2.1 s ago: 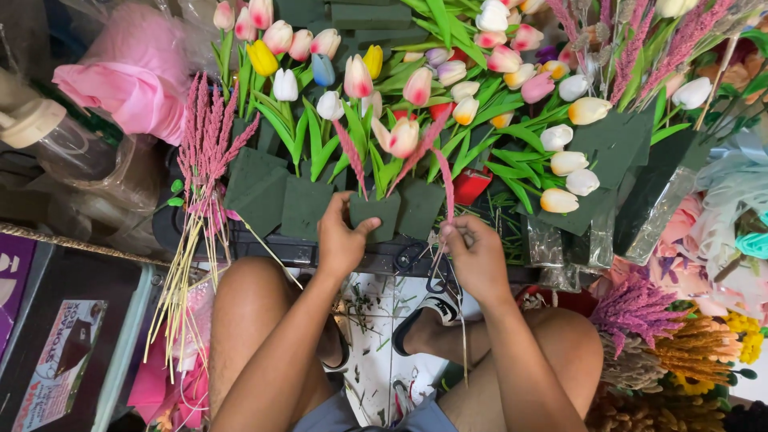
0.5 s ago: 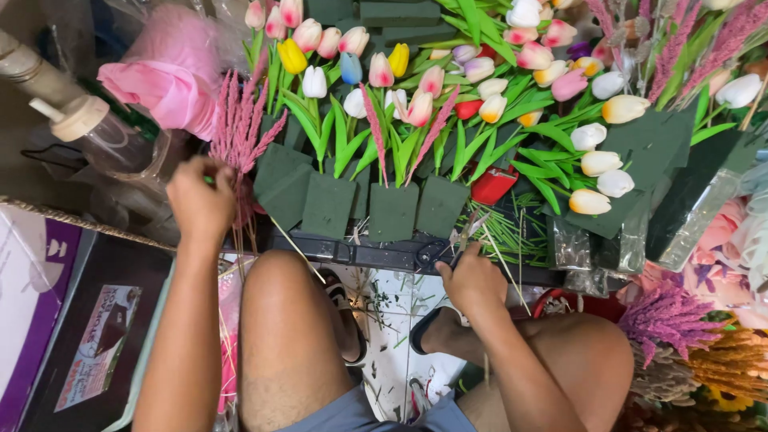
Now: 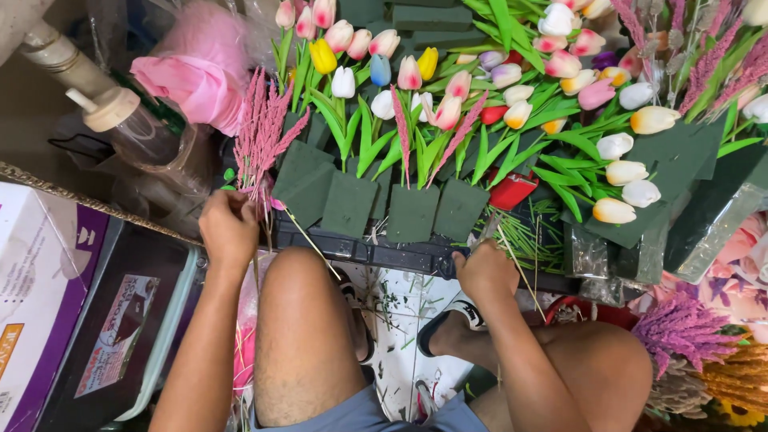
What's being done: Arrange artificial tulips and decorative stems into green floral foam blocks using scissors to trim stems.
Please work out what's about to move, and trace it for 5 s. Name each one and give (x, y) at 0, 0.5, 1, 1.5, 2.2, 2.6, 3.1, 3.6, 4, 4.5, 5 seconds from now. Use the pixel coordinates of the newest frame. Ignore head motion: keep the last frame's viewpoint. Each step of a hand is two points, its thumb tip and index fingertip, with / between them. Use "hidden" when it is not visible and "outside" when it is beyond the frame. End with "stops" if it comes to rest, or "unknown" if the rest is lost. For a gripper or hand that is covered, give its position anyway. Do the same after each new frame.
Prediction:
green foam block with pink tulips: (412, 214) (412, 214) (412, 214) (412, 214) (412, 214) (412, 214) (412, 214) (412, 214) (412, 210) (415, 232) (421, 243)
dark-handled scissors: (478, 242) (475, 267) (424, 275) (291, 252) (372, 248) (488, 253) (489, 255) (491, 259) stops
pink plume stem: hidden hidden (275, 105) (275, 104) (202, 61) (392, 140) (475, 202) (487, 206) (572, 197) (576, 184) (547, 117)
left hand: (249, 203)/(243, 199) (242, 198)/(244, 191) (248, 180)/(246, 176) (252, 182)/(249, 172) (232, 165)/(232, 157) (387, 230)/(390, 223) (420, 259)/(427, 255) (432, 260)/(433, 242) (411, 214)/(383, 181) (409, 238)/(406, 215) (408, 244)/(408, 221)
right hand: (456, 254)/(488, 252) (476, 270)/(488, 259) (421, 309)/(428, 278) (292, 270)/(299, 245) (375, 280)/(381, 246) (481, 275)/(502, 263) (442, 225)/(437, 218) (440, 245)/(437, 244) (506, 223)/(505, 214) (505, 206)/(504, 203) (477, 170)/(476, 161)

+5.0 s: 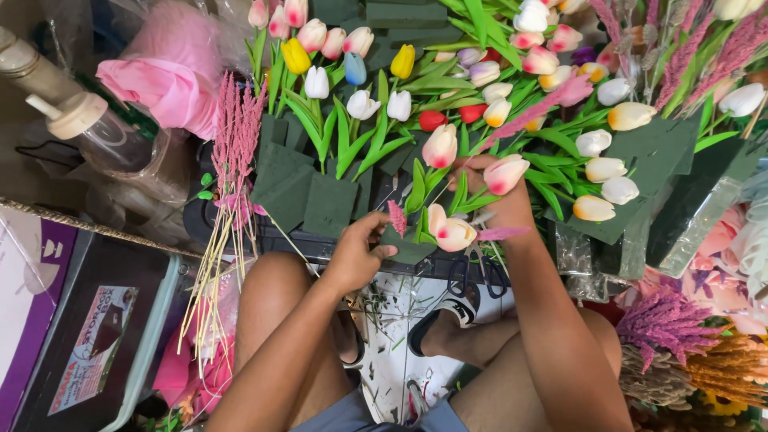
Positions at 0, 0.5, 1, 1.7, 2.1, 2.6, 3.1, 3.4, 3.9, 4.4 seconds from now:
pink plume stem: (528, 116) (496, 114) (494, 117) (499, 112) (637, 105) outside outside outside outside hidden
foam block with cream tulips and dried grasses: (664, 138) (664, 138) (664, 138) (664, 138) (664, 138) (664, 145) (662, 161) (662, 164) (662, 157) (658, 173)
left hand: (394, 247)/(393, 224) (393, 246)/(392, 225) (393, 246)/(388, 228) (393, 250)/(387, 231) stops
right hand: (459, 171)/(459, 162) (442, 174)/(440, 167) (434, 183)/(432, 175) (440, 187)/(438, 180) (531, 155)/(528, 142) (673, 150)/(681, 158) (674, 174)/(693, 164) (672, 179)/(694, 172) (673, 168)/(686, 161) (763, 176)/(763, 172)

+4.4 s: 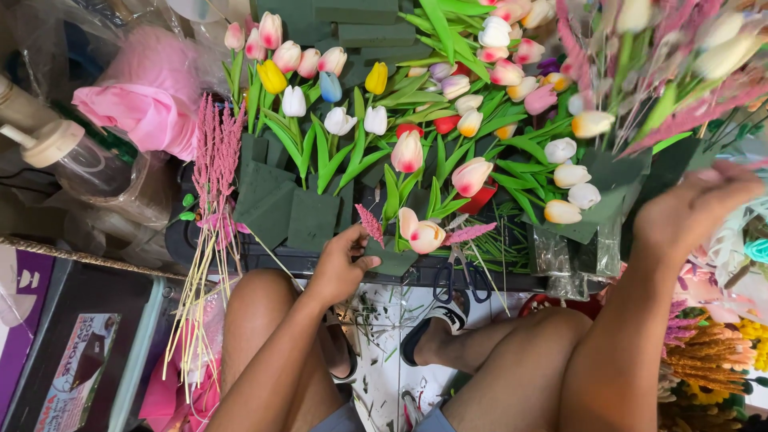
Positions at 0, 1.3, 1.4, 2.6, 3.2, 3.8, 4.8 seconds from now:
pink plume stem: hidden (566, 217) (554, 215) (514, 203) (493, 175) (507, 197) (482, 204)
left hand: (378, 260)/(367, 245) (380, 274)/(383, 249) stops
right hand: (716, 173)/(716, 169) (471, 237)/(458, 229) (458, 241)/(449, 231) (436, 234)/(425, 231) (434, 231)/(431, 226) (445, 229)/(439, 221) (432, 241)/(425, 244)

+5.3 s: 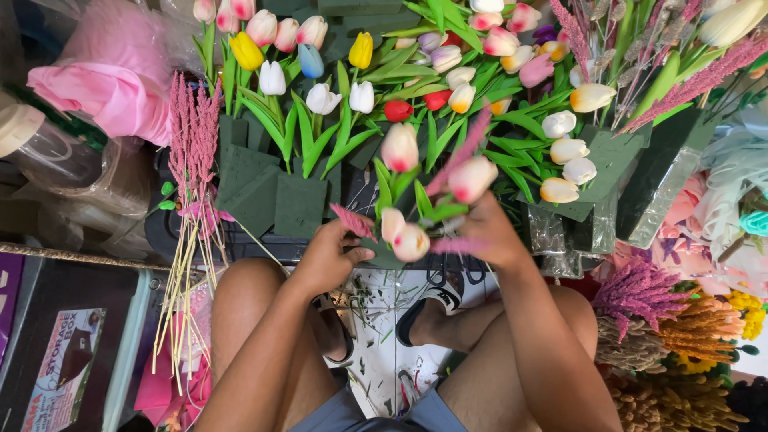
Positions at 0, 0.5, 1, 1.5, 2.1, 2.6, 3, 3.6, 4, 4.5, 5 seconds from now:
green foam block with pink tulips: (388, 252) (403, 254) (405, 259) (406, 260) (390, 231) (387, 232) (387, 233) (388, 233) (388, 233) (387, 228) (381, 226)
pink plume stem: (462, 150) (457, 122) (457, 128) (438, 129) (390, 90) (397, 101) (420, 103) (415, 102) (414, 103) (422, 102) (408, 100)
left hand: (372, 251)/(375, 227) (385, 262)/(384, 235) (388, 264)/(387, 238) (389, 266)/(387, 240) (377, 238)/(369, 215) (364, 211)/(364, 202) (369, 207)/(366, 205) (370, 211)/(367, 210) (370, 212)/(368, 207) (361, 215)/(362, 202) (368, 235)/(361, 207)
right hand: (428, 243)/(427, 196) (420, 224)/(416, 199) (419, 228)/(418, 197) (416, 234)/(413, 204) (419, 249)/(420, 197) (396, 235)/(399, 212) (399, 234)/(404, 213) (396, 235)/(401, 213) (397, 236)/(399, 212) (398, 232)/(409, 190) (392, 231)/(400, 201)

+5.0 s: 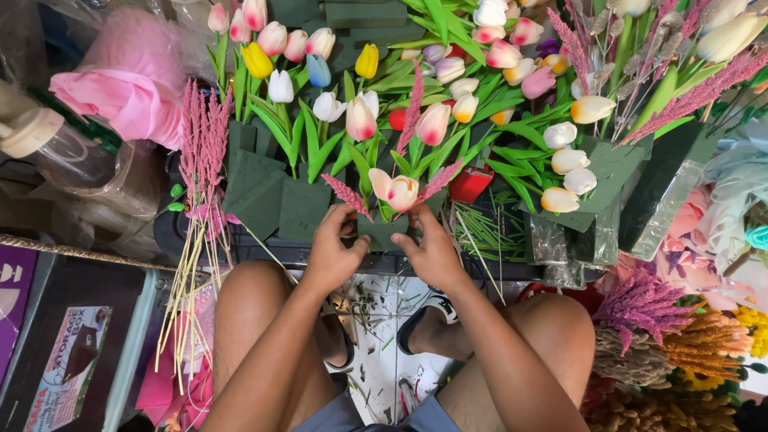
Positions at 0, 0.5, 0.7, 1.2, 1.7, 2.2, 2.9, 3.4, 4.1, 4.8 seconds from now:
dark-handled scissors: hidden (445, 235) (447, 248) (448, 250) (450, 256) (456, 256) (455, 284) (430, 298) (386, 307) (292, 301)
pink plume stem: (412, 108) (396, 87) (386, 83) stops
left hand: (369, 240)/(363, 212) (363, 222)/(361, 194) (361, 216)/(352, 190) (194, 195)/(187, 191) (192, 210)/(192, 208) (186, 206)/(184, 203) (172, 209)/(163, 196) (196, 206)/(199, 205) (203, 231)/(201, 230) (170, 223)/(173, 217)
right hand: (393, 236)/(401, 207) (431, 246)/(447, 234) (441, 271)/(462, 261) (446, 272)/(470, 249) (455, 275)/(474, 250) (458, 273)/(479, 252) (449, 298)/(461, 280) (426, 318)/(437, 288) (386, 331)/(393, 297) (303, 313)/(316, 285)

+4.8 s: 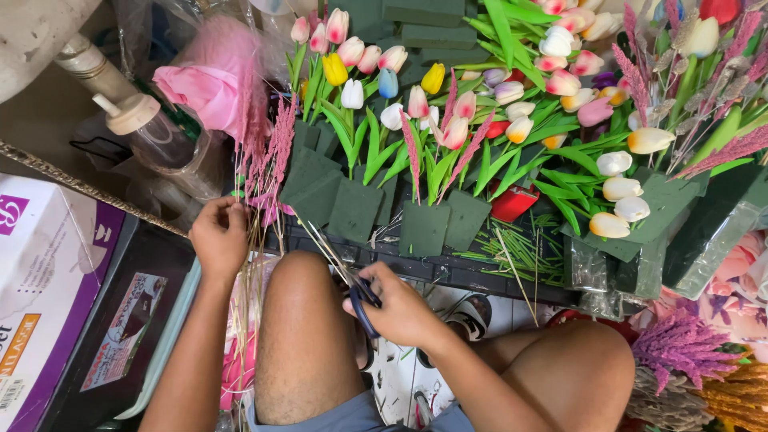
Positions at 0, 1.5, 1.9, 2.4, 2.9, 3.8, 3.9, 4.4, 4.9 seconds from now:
dark-handled scissors: (353, 286) (313, 233) (307, 241) (306, 242) (329, 245) (480, 266) (481, 264) (492, 272) (492, 272)
pink plume stem: hidden (319, 127) (296, 107) (297, 104) (217, 64) (353, 99) (353, 97) (323, 106) (325, 103)
left hand: (235, 207)/(238, 202) (272, 178)/(263, 162) (273, 166)/(271, 164) (270, 162)/(268, 160) (245, 140)/(248, 139) (372, 160)/(375, 158) (375, 161)/(377, 159) (358, 170)/(361, 167) (361, 167)/(364, 165)
right hand: (350, 303)/(362, 279) (317, 247)/(317, 229) (311, 258)/(311, 237) (310, 256)/(310, 234) (334, 271)/(341, 237) (474, 290)/(493, 270) (475, 280)/(495, 262) (424, 236)/(443, 214) (421, 235)/(429, 215)

